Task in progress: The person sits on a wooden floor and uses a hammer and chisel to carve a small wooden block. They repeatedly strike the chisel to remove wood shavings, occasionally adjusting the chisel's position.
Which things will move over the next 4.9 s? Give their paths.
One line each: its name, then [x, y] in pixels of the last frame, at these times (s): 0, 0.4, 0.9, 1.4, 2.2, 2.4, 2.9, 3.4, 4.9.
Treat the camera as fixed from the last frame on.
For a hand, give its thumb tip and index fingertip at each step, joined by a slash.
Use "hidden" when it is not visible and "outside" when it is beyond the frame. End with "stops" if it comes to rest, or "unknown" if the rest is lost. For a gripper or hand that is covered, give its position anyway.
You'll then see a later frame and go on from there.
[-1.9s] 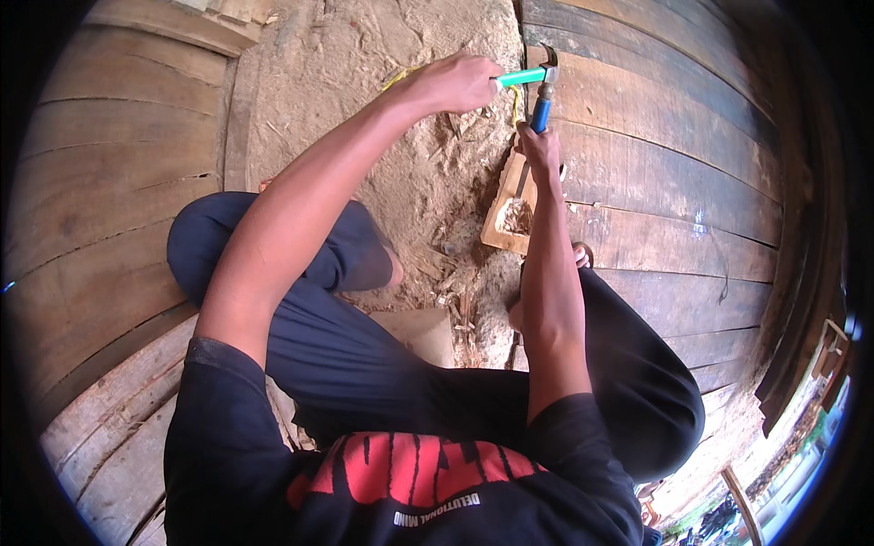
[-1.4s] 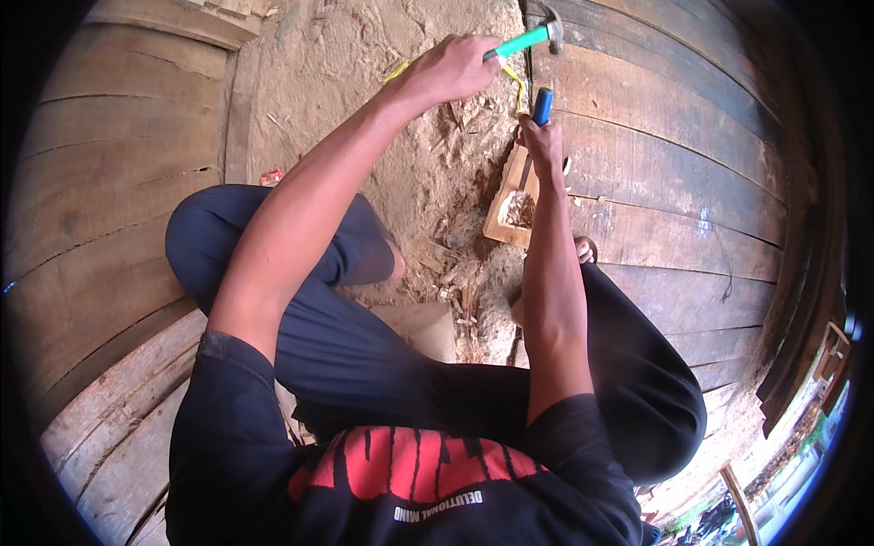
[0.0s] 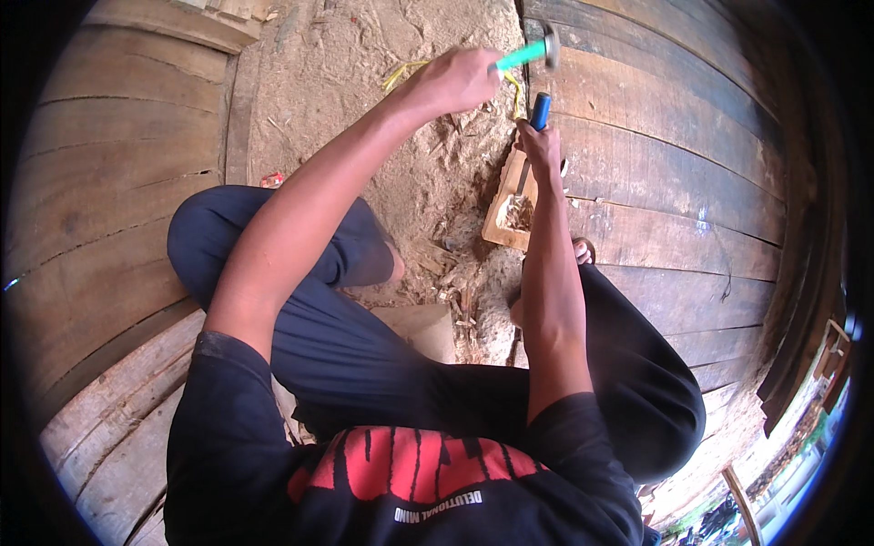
green-handled claw hammer: [520, 56] [519, 86] [493, 92] [491, 138] [508, 143] [564, 136] [617, 163] [635, 158] [555, 145]
blue-handled chisel: [538, 124] [537, 131] [569, 160] [572, 180] [575, 188] [580, 185] [584, 186] [578, 184] [583, 191]
left hand: [492, 80]/[494, 71] [490, 98]/[494, 88] [483, 119]/[481, 102] [483, 165]/[479, 158] [494, 170]/[495, 152] [523, 164]/[540, 137] [569, 158]/[585, 149] [583, 161]/[600, 148] [516, 166]/[532, 138]
right hand: [518, 122]/[524, 135] [517, 126]/[524, 141] [554, 139]/[559, 159] [563, 158]/[558, 174] [566, 163]/[562, 181] [571, 163]/[564, 181] [575, 166]/[569, 179] [568, 166]/[563, 180] [571, 170]/[569, 186]

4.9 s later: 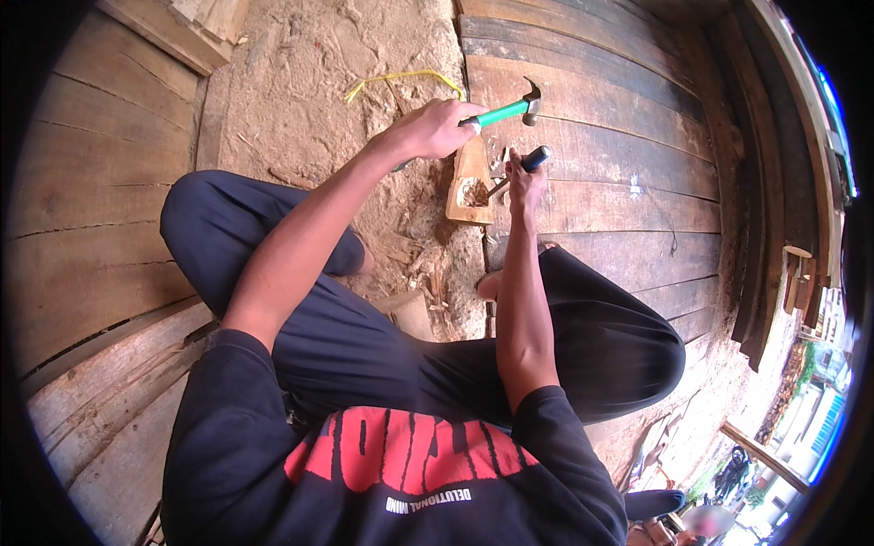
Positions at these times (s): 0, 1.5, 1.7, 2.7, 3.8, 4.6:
green-handled claw hammer: [500, 113] [552, 129] [555, 133] [562, 143] [550, 151] [554, 149]
left hand: [472, 131]/[481, 113] [514, 140]/[529, 123] [518, 143]/[531, 127] [515, 147]/[532, 139] [513, 148]/[531, 138] [511, 157]/[528, 144]

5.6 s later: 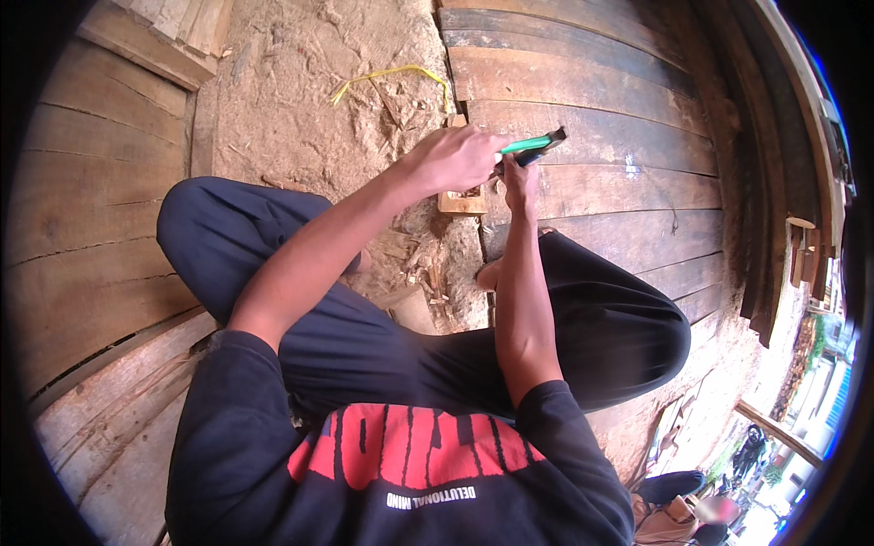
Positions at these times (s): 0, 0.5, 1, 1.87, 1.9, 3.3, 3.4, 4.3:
green-handled claw hammer: [524, 145] [509, 132] [502, 118] [534, 152] [535, 152] [402, 98] [399, 102] [396, 79]
blue-handled chisel: [519, 162] [517, 165] [521, 163] [525, 166] [526, 167] [484, 188] [482, 186] [474, 148]
carved wooden block: [462, 198] [462, 198] [462, 198] [462, 198] [462, 198] [458, 169] [456, 168] [462, 148]
left hand: [491, 153]/[509, 136] [475, 148]/[490, 131] [471, 137]/[485, 116] [490, 156]/[511, 144] [491, 155]/[512, 143] [388, 127]/[389, 107] [386, 133]/[387, 115] [391, 112]/[390, 103]
right hand: [505, 153]/[499, 154] [505, 154]/[498, 154] [511, 155]/[504, 151] [509, 156]/[510, 153] [510, 156]/[511, 153] [481, 193]/[489, 197] [486, 188]/[489, 196] [463, 148]/[465, 144]

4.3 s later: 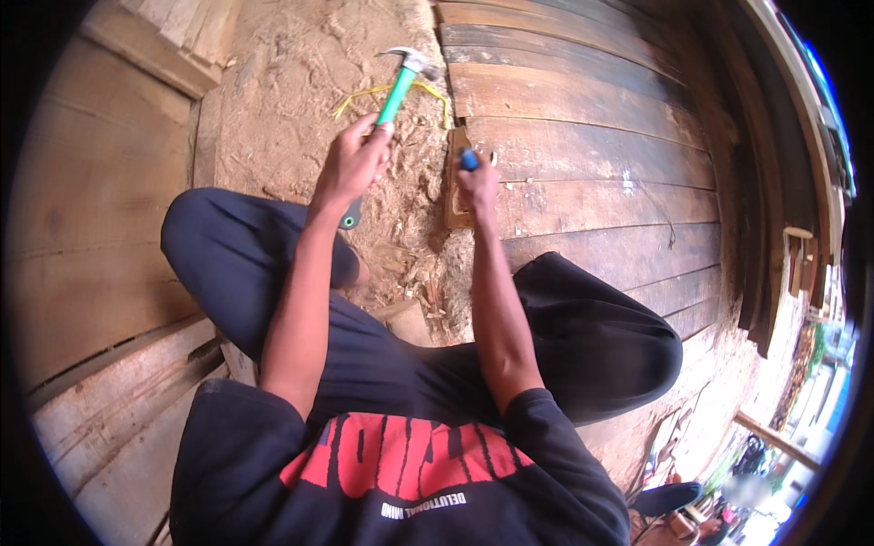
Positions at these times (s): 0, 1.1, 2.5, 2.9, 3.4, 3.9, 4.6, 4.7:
green-handled claw hammer: [395, 97] [430, 133] [471, 164] [475, 165] [451, 162] [457, 178] [473, 170] [455, 168]
blue-handled chisel: [471, 165] [466, 173] [502, 171] [504, 172] [462, 169] [466, 173] [500, 183] [488, 185]
left hand: [389, 131]/[389, 121] [416, 164]/[411, 145] [453, 190]/[451, 171] [456, 190]/[453, 176] [433, 182]/[435, 174] [441, 191]/[437, 172] [435, 209]/[429, 194] [439, 192]/[431, 177]
right hand: [460, 165]/[462, 161] [458, 170]/[457, 165] [486, 163]/[484, 162] [483, 165]/[487, 169] [464, 170]/[467, 163] [457, 176]/[462, 171] [472, 184]/[472, 180] [477, 180]/[473, 178]

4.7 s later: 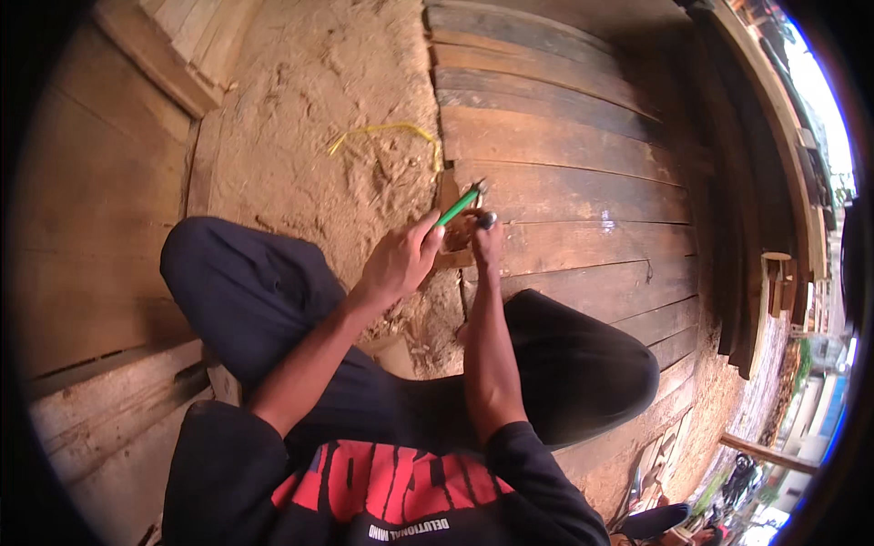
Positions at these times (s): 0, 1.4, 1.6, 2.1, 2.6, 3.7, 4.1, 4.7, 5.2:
green-handled claw hammer: [456, 207] [499, 216] [509, 218] [506, 227] [500, 213] [361, 188] [371, 196] [370, 193] [385, 209]
blue-handled chisel: [482, 222] [496, 224] [502, 226] [493, 219] [501, 223] [414, 215] stops
left hand: [441, 230]/[433, 214] [473, 231]/[475, 215] [483, 233]/[483, 222] [476, 242]/[482, 225] [477, 234]/[479, 215] [369, 195]/[368, 206] [378, 201]/[375, 213] [377, 199]/[376, 211] [387, 238]/[388, 240]
right hand: [472, 218]/[468, 215] [486, 212]/[481, 212] [490, 212]/[484, 211] [477, 214]/[474, 211] [489, 214]/[483, 210] [404, 218]/[410, 194] [414, 222]/[412, 202] [411, 225]/[414, 207] [409, 218]/[415, 205]

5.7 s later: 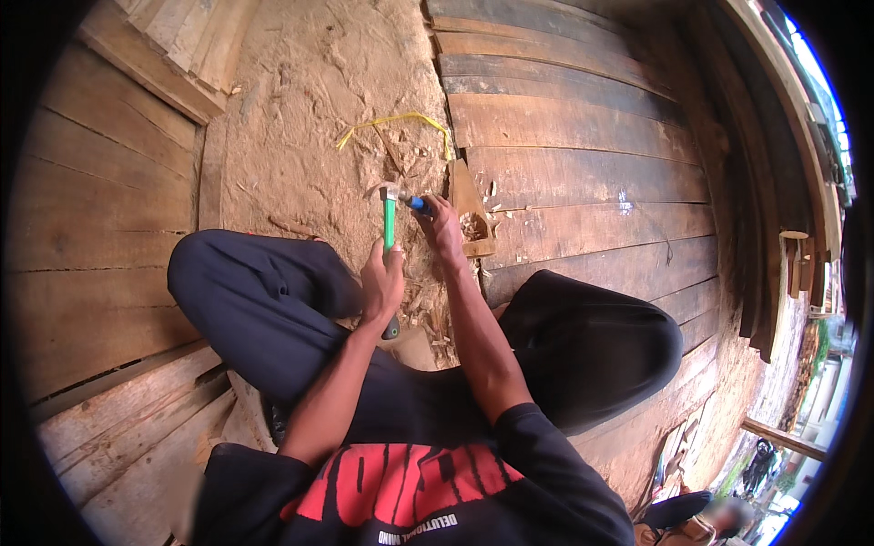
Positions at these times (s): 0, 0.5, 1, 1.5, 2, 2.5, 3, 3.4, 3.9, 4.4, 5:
green-handled claw hammer: [389, 225] [363, 219] [381, 232] [368, 225] [364, 221] [368, 217] [378, 223] [384, 232] [388, 231] [375, 225] [403, 234]
blue-handled chisel: [425, 207] [423, 205] [416, 218] [424, 199] [423, 206] [421, 209] [422, 209] [423, 212] [422, 210] [422, 212] [512, 204]
left hand: [392, 246]/[383, 243] [378, 240]/[369, 238] [390, 251]/[386, 256] [382, 238]/[384, 249] [376, 236]/[382, 245] [377, 235]/[383, 241] [388, 247]/[387, 246] [389, 255]/[386, 254] [393, 252]/[385, 250] [394, 251]/[388, 247] [415, 253]/[411, 259]
right hand: [414, 212]/[422, 198] [414, 211]/[422, 197] [407, 220]/[412, 207] [414, 202]/[420, 190] [414, 209]/[420, 198] [413, 211]/[419, 199] [414, 214]/[418, 201] [415, 218]/[421, 201] [415, 218]/[421, 201] [417, 221]/[420, 204] [505, 196]/[510, 192]

